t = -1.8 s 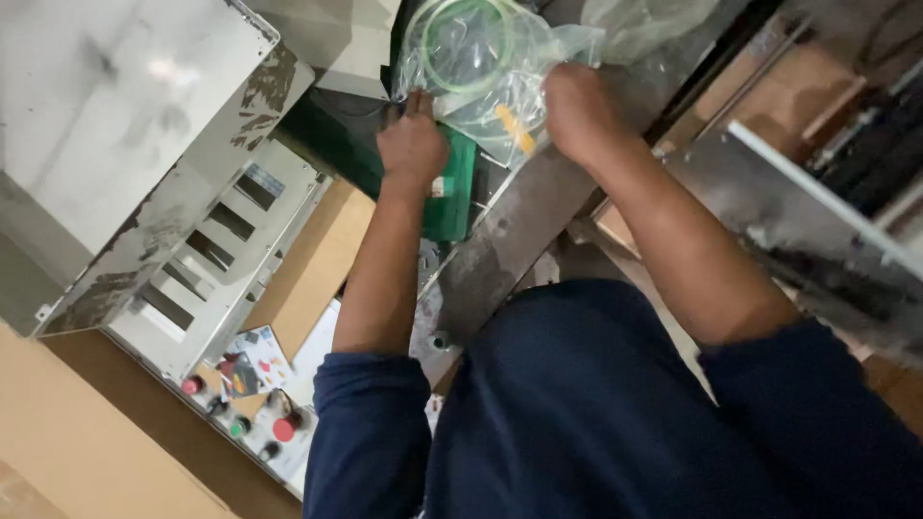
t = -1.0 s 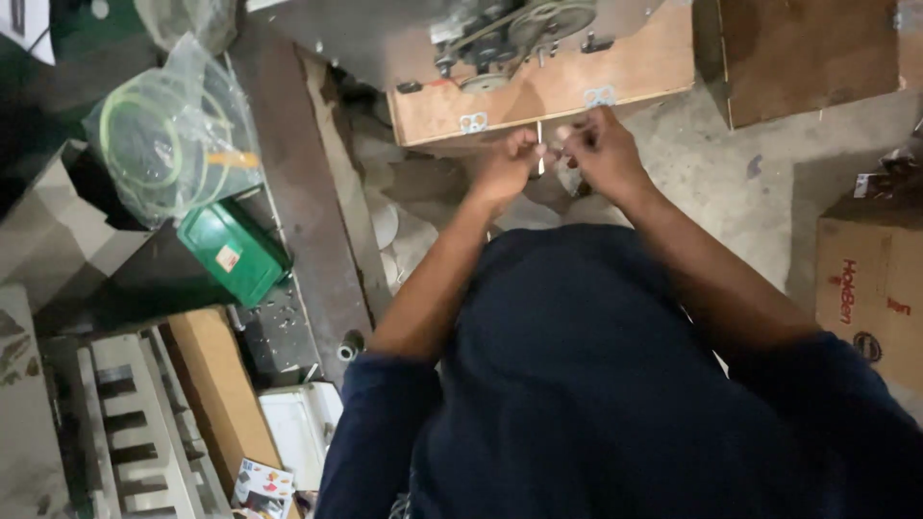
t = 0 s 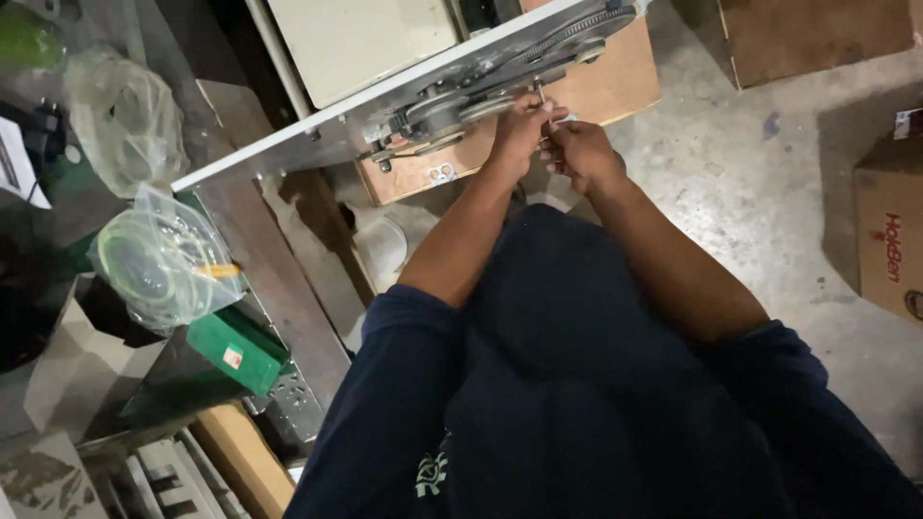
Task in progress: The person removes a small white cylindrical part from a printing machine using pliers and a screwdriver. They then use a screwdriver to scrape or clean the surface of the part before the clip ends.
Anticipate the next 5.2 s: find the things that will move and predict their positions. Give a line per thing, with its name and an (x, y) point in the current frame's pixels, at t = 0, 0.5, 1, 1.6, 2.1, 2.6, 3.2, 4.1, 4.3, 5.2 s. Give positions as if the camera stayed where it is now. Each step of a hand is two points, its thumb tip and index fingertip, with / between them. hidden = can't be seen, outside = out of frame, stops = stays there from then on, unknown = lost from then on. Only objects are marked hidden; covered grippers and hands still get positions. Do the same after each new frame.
silver hex key: (544, 105) (545, 107) (542, 109) (542, 114) (539, 116) (539, 115) (542, 122) (534, 135) (530, 120) (519, 122)
left hand: (549, 101)/(553, 105) (548, 102)/(547, 100) (549, 105)/(548, 106) (546, 108)/(545, 103) (542, 109)/(547, 118) (539, 109)/(549, 111) (541, 107)/(548, 113) (536, 112)/(526, 126) (528, 102)/(528, 109) (516, 98)/(524, 111)
right hand: (551, 124)/(543, 134) (549, 127)/(544, 137) (541, 142)/(548, 125) (550, 136)/(542, 139) (537, 131)/(535, 135) (543, 132)/(543, 120) (545, 129)/(557, 131) (544, 138)/(531, 152) (531, 144)/(554, 125) (525, 133)/(519, 139)

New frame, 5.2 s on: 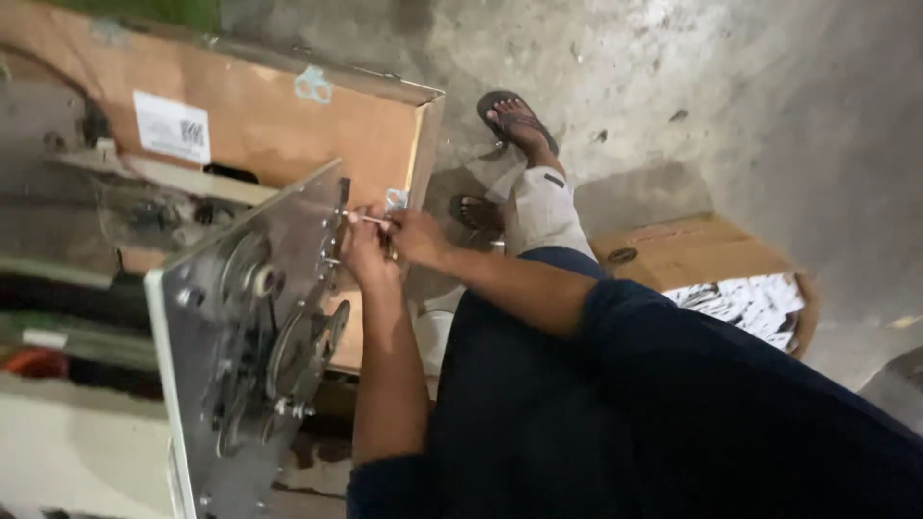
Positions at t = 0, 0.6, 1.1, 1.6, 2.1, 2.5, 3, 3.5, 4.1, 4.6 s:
silver hex key: (371, 219) (361, 213) (388, 241) (374, 212) hidden hidden hidden hidden hidden hidden
left hand: (350, 210)/(365, 207) (355, 210)/(353, 208) (381, 216)/(389, 217) (392, 350)/(411, 338) (419, 382)/(433, 365) (411, 386)/(426, 368) (408, 385)/(422, 369) (395, 380)/(409, 363) (389, 369)/(401, 353) (369, 192)/(376, 182)
right hand: (381, 223)/(386, 226) (380, 239)/(381, 237) (393, 252)/(373, 239) (359, 195)/(364, 207) (356, 210)/(348, 207) (358, 207)/(345, 207) (361, 213)/(344, 209) (346, 214)/(330, 213) (357, 208)/(351, 198) (356, 213)/(339, 205)

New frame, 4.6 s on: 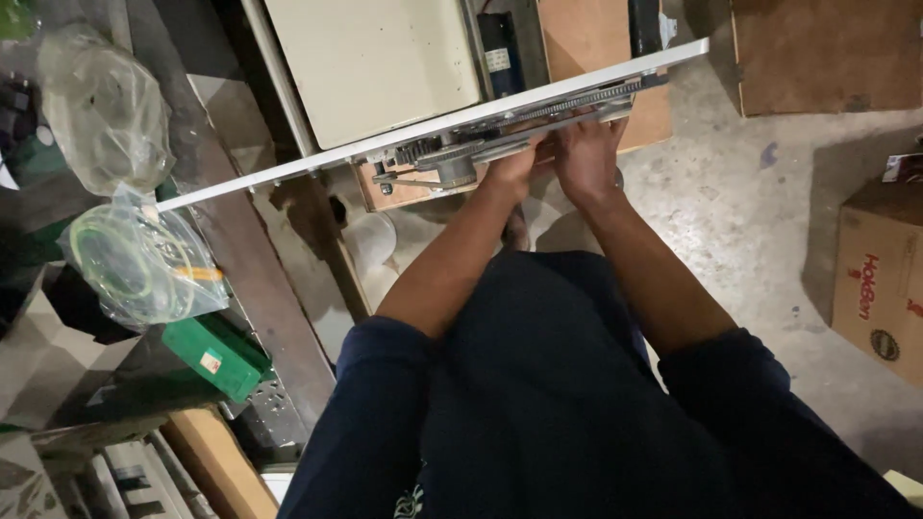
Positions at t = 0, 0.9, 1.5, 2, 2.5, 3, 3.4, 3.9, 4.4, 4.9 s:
silver hex key: hidden hidden hidden hidden (550, 123) (557, 125) (563, 127) (565, 130) (568, 133) (570, 136)
left hand: (548, 125)/(557, 127) (554, 127)/(558, 126) (547, 120)/(554, 121) (557, 136)/(550, 140) (550, 114)/(554, 120) (540, 107)/(548, 120) (556, 126)/(554, 120) (549, 122)/(546, 126) (549, 125)/(545, 118) (555, 127)/(564, 132)
right hand: (554, 134)/(556, 114) (566, 140)/(555, 132) (565, 134)/(564, 125) (568, 138)/(564, 129) (571, 135)/(557, 132) (560, 138)/(559, 136) (570, 129)/(570, 123) (568, 131)/(561, 123) (576, 126)/(564, 114) (585, 140)/(590, 138)

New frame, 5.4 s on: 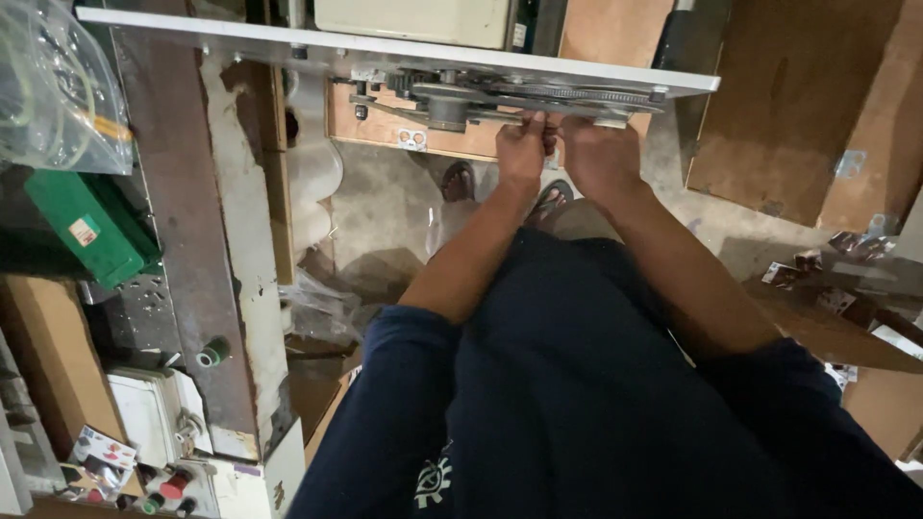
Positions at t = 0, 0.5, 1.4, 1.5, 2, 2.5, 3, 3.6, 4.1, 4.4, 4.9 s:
silver hex key: hidden hidden (543, 113) (544, 112) (546, 121) hidden hidden (523, 240) (203, 245) hidden hidden
left hand: (542, 113)/(550, 122) (543, 120)/(550, 123) (541, 107)/(546, 115) (543, 105)/(546, 116) (544, 117)/(536, 115) (535, 109)/(535, 117) (552, 126)/(544, 132) (499, 237)/(502, 247) (315, 297)/(317, 289) (197, 342)/(200, 327) (155, 362)/(161, 346)
right hand: (568, 132)/(569, 128) (566, 137)/(566, 116) (567, 136)/(566, 133) (567, 134)/(564, 129) (558, 136)/(561, 129) (557, 140)/(561, 124) (570, 131)/(568, 118) (541, 246)/(541, 238) (220, 248)/(220, 235) (54, 200)/(53, 195) (39, 208)/(24, 201)

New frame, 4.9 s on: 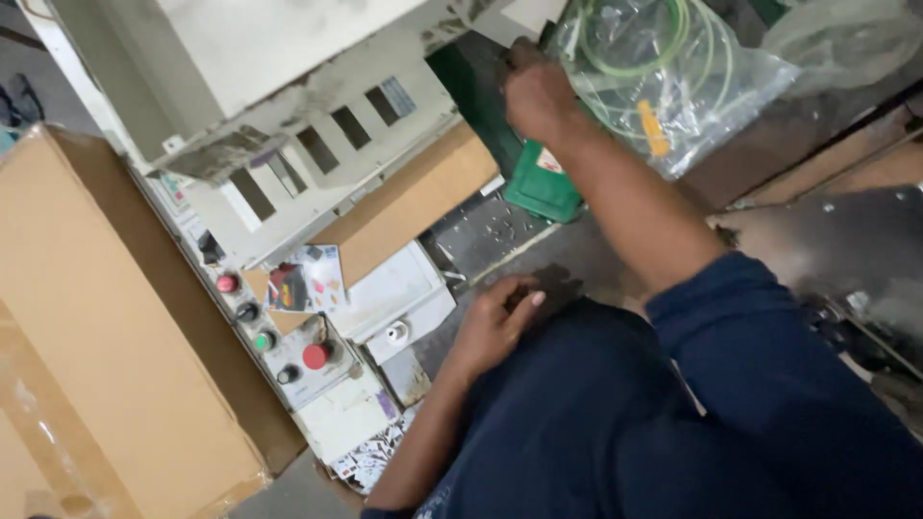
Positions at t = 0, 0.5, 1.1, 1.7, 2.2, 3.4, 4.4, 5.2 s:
olive round belt loop: hidden hidden outside (636, 18) hidden outside (811, 489) (823, 426)
left hand: (536, 296)/(532, 282) (514, 284)/(514, 278) (531, 266)/(529, 256) (526, 26)/(530, 36) (669, 160)/(686, 160) outside outside (800, 357)/(835, 343)
right hand: (507, 90)/(503, 75) (500, 11)/outside outside (689, 24)/(694, 47) unknown

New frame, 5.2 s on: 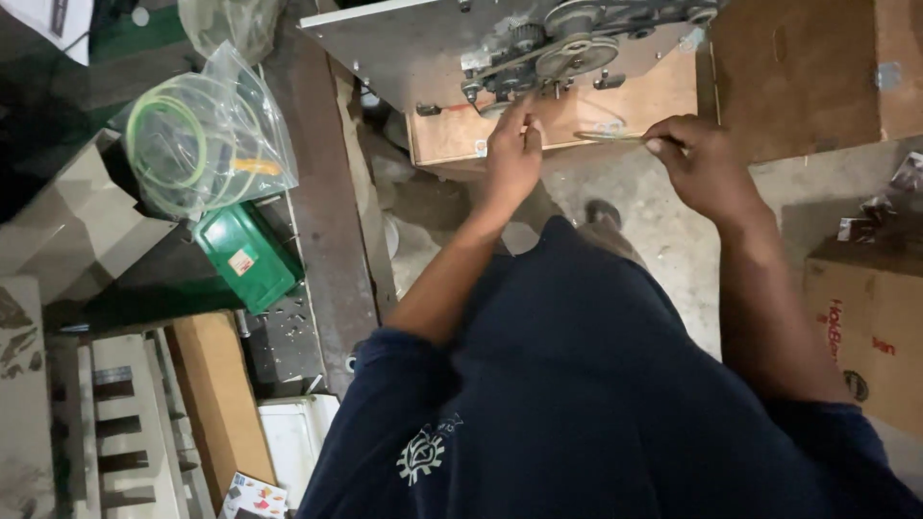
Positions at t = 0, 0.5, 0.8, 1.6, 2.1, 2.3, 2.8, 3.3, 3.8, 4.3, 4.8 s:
olive round belt loop: (611, 137) (604, 141) (579, 198) outside (258, 467) (263, 443) (270, 431) stops
small silver-white pulley: (341, 468) (341, 468) (341, 468) (334, 479) (335, 461) (371, 419) (429, 311) (559, 229) (646, 182) (590, 181) (560, 236)
left hand: (538, 127)/(534, 93) (540, 131)/(542, 94) (543, 215)/(535, 204) outside outside (313, 485)/(279, 496) (442, 338)/(398, 316) (577, 247)/(537, 222) (659, 203)/(621, 164) (603, 191)/(584, 181) (563, 240)/(549, 230)
right hand: (648, 143)/(648, 136) (653, 134)/(647, 130) (563, 174)/(554, 173) (351, 479)/(327, 491) (347, 470)/(335, 473) (369, 424)/(352, 430) (432, 303)/(417, 298) (580, 231)/(554, 211) (678, 184)/(672, 152) (607, 132)/(601, 130) (557, 114)/(561, 111)

